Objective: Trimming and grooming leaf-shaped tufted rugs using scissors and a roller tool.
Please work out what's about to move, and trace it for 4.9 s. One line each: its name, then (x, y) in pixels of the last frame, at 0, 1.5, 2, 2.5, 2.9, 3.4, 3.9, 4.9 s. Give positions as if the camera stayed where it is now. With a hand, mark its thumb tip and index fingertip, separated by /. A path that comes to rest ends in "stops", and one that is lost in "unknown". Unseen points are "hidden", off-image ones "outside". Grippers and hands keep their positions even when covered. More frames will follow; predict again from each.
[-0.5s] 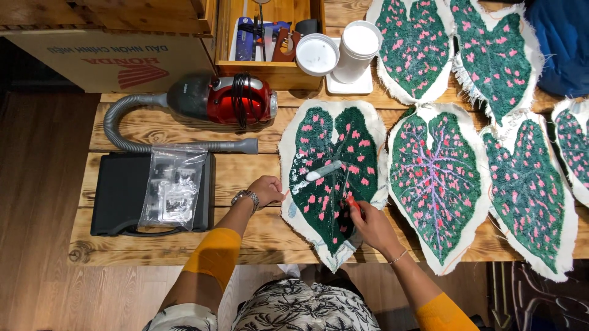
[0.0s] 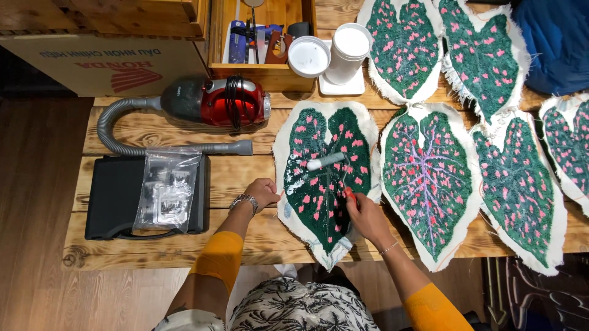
small paint roller with red handle: (342, 176) (357, 182) (355, 164) (353, 181) (345, 193) (333, 198) (336, 203) (352, 188)
left hand: (280, 200)/(273, 195) (280, 201)/(274, 197) (278, 202)/(272, 198) (279, 200)/(273, 196) (280, 199)/(274, 196) (297, 218)/(278, 200) (298, 223)/(285, 216) (296, 226)/(294, 224)
right hand: (349, 199)/(352, 202) (362, 204)/(364, 206) (357, 182)/(359, 189) (358, 205)/(361, 206) (353, 219)/(356, 216) (345, 221)/(351, 221) (348, 222)/(352, 222) (371, 210)/(370, 204)

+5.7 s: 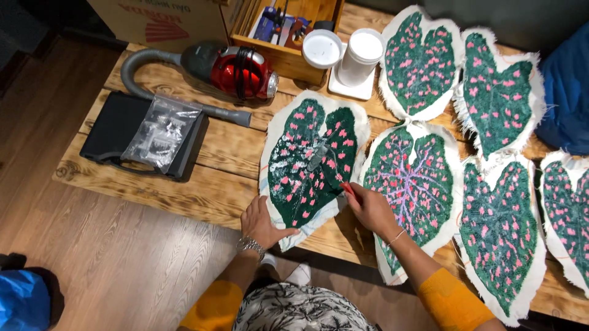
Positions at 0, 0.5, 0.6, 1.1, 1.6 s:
small paint roller with red handle: (338, 173) (394, 53) (390, 47) (386, 49) (399, 51)
right hand: (348, 193)/(349, 184) (398, 84)/(405, 73) (395, 76)/(401, 66) (388, 75)/(393, 66) (409, 69)/(404, 75)

